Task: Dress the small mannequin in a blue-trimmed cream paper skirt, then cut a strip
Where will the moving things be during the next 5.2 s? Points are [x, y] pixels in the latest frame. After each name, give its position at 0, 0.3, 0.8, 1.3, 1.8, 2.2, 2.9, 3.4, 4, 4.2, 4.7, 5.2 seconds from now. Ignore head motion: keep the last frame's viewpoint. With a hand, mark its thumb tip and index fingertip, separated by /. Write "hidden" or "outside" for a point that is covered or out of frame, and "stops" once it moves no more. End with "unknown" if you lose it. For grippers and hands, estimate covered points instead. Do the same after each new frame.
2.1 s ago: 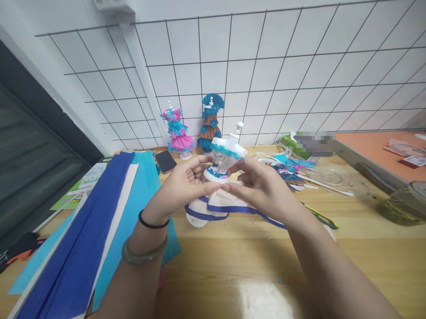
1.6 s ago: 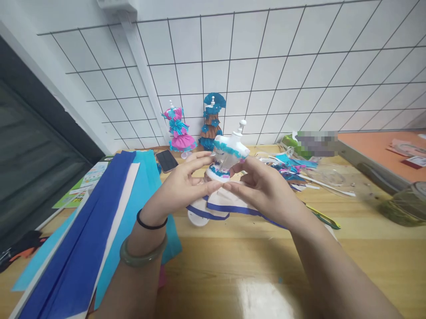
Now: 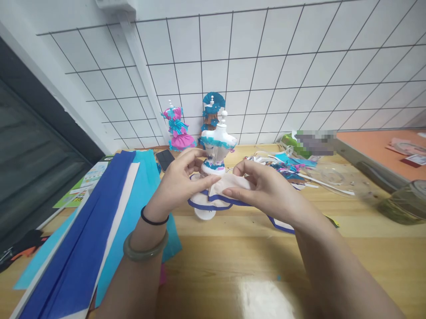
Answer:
blue-trimmed cream paper skirt strip: [225, 189] [232, 192] [221, 192] [219, 193] [226, 190] [228, 195] [228, 196] [232, 196] [226, 193] stops
left hand: [220, 177]/[213, 158] [219, 179]/[215, 158] [219, 176]/[214, 157] [220, 175]/[214, 155] [216, 176]/[208, 152] [218, 176]/[212, 153] [221, 180]/[217, 156] [227, 183]/[224, 157] [220, 181]/[216, 152] [224, 183]/[220, 153] stops
right hand: [225, 189]/[233, 183] [233, 175]/[231, 189] [226, 185]/[226, 189] [226, 188]/[223, 194] [233, 180]/[231, 185] [230, 181]/[230, 184] [229, 182]/[233, 186] [230, 181]/[235, 185] [232, 185]/[237, 189] [232, 187]/[233, 192] [230, 185]/[228, 189] [230, 183]/[232, 187]

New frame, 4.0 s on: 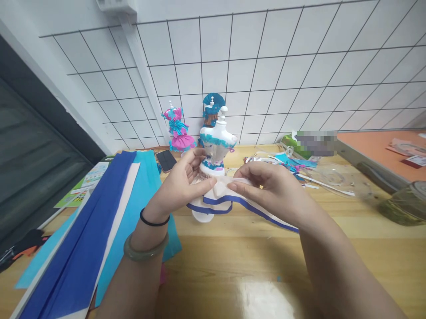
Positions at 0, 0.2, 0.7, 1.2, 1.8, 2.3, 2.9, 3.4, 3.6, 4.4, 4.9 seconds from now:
small white mannequin with teal trim: [213, 167] [214, 167] [215, 167] [217, 168] [217, 167] [207, 164] [202, 161] [206, 166] [206, 168] [207, 167] [210, 167]
blue-trimmed cream paper skirt strip: [226, 192] [225, 195] [225, 195] [226, 193] [225, 192] [213, 186] [206, 185] [217, 198] stops
left hand: [220, 181]/[215, 152] [223, 183]/[220, 152] [222, 184]/[219, 153] [223, 183]/[221, 154] [226, 180]/[220, 155] [216, 168]/[209, 152] [209, 165]/[203, 153] [207, 178]/[197, 138] [206, 183]/[200, 141] stops
right hand: [231, 185]/[236, 189] [231, 187]/[233, 192] [229, 185]/[228, 189] [229, 182]/[231, 187] [227, 181]/[231, 185] [228, 185]/[219, 182] [220, 198]/[211, 201] [222, 179]/[217, 185] [220, 187]/[221, 196] [221, 186]/[222, 190] [222, 188]/[221, 192]

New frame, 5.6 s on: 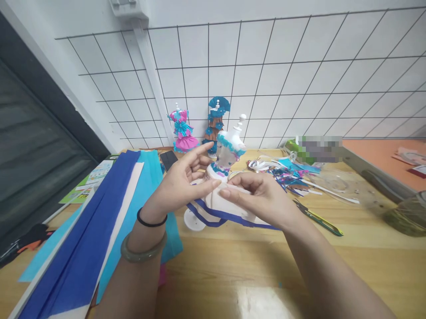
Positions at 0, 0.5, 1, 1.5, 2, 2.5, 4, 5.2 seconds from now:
small white mannequin with teal trim: [219, 171] [222, 172] [220, 170] [222, 171] [225, 173] [227, 175] [211, 166] [223, 177]
blue-trimmed cream paper skirt strip: [226, 206] [230, 199] [230, 198] [231, 200] [232, 200] [233, 202] [212, 189] [226, 207]
left hand: [218, 182]/[213, 144] [223, 188]/[216, 147] [221, 183]/[215, 145] [223, 186]/[215, 143] [225, 187]/[219, 145] [225, 190]/[221, 147] [216, 169]/[205, 146] [219, 190]/[217, 154]
right hand: [220, 193]/[226, 198] [222, 191]/[232, 199] [225, 190]/[232, 196] [232, 190]/[229, 194] [227, 193]/[235, 193] [227, 194]/[239, 189] [224, 204]/[215, 207] [223, 195]/[235, 201]

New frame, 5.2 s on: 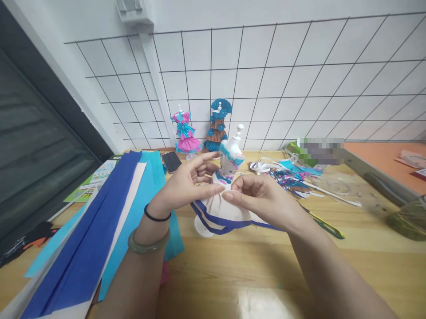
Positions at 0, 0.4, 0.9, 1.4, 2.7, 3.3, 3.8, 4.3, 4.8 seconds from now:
blue-trimmed cream paper skirt strip: [228, 206] [226, 201] [228, 200] [234, 202] [230, 196] [236, 204] [235, 201] [237, 205] [232, 199]
left hand: [221, 190]/[219, 155] [227, 186]/[221, 153] [225, 188]/[218, 151] [224, 188]/[216, 150] [224, 188]/[219, 149] [225, 186]/[219, 147] [227, 188]/[219, 147] [224, 186]/[217, 147] [224, 181]/[213, 145]
right hand: [224, 195]/[236, 201] [225, 191]/[237, 197] [227, 191]/[232, 198] [234, 195]/[236, 199] [226, 201]/[231, 200] [227, 188]/[234, 192] [230, 186]/[236, 192] [233, 189]/[231, 197] [230, 186]/[231, 193]

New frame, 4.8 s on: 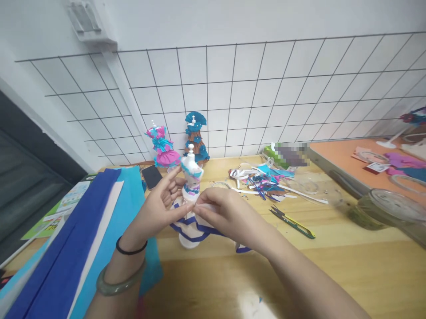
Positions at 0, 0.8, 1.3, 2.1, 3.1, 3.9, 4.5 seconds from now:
small white mannequin with teal trim: [191, 191] [219, 182] [223, 193] [196, 205] [196, 203] [199, 204] [188, 198]
blue-trimmed cream paper skirt strip: [201, 222] [243, 204] [251, 222] [212, 239] [212, 226] [214, 225] [205, 222]
left hand: [192, 203]/[182, 165] [223, 184]/[201, 160] [228, 199]/[208, 170] [200, 219]/[185, 181] [200, 216]/[186, 182] [206, 218]/[191, 179] [189, 212]/[181, 169]
right hand: [198, 210]/[200, 216] [239, 191]/[235, 196] [245, 206]/[238, 212] [210, 223]/[206, 230] [206, 213]/[210, 218] [207, 213]/[215, 217] [209, 223]/[209, 224]

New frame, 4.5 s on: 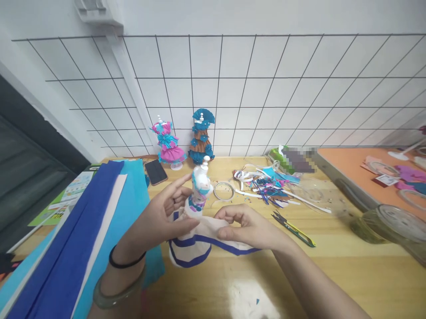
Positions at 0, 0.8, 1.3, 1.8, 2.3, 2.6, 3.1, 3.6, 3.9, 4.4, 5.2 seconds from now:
small white mannequin with teal trim: [196, 205] [180, 209] [227, 220] [219, 213] [217, 214] [216, 213] [216, 212] [216, 213] [216, 212] [214, 211] [211, 206]
blue-trimmed cream paper skirt strip: [213, 231] [229, 245] [263, 260] [233, 241] [225, 240] [224, 241] [224, 241] [226, 240] [227, 238] [225, 235] [224, 226]
left hand: [197, 220]/[189, 173] [181, 223]/[175, 172] [228, 237]/[225, 192] [221, 231]/[215, 185] [220, 232]/[216, 185] [220, 231]/[217, 186] [219, 230]/[215, 184] [219, 232]/[217, 187] [220, 233]/[219, 188] [219, 226]/[213, 182] [219, 212]/[202, 180]
right hand: [217, 234]/[216, 232] [278, 244]/[283, 251] [270, 233]/[263, 225] [229, 231]/[232, 238] [226, 239]/[220, 240] [225, 236]/[220, 238] [223, 233]/[219, 236] [224, 228]/[225, 233] [223, 226]/[227, 232] [228, 226]/[231, 223] [223, 246]/[216, 241]

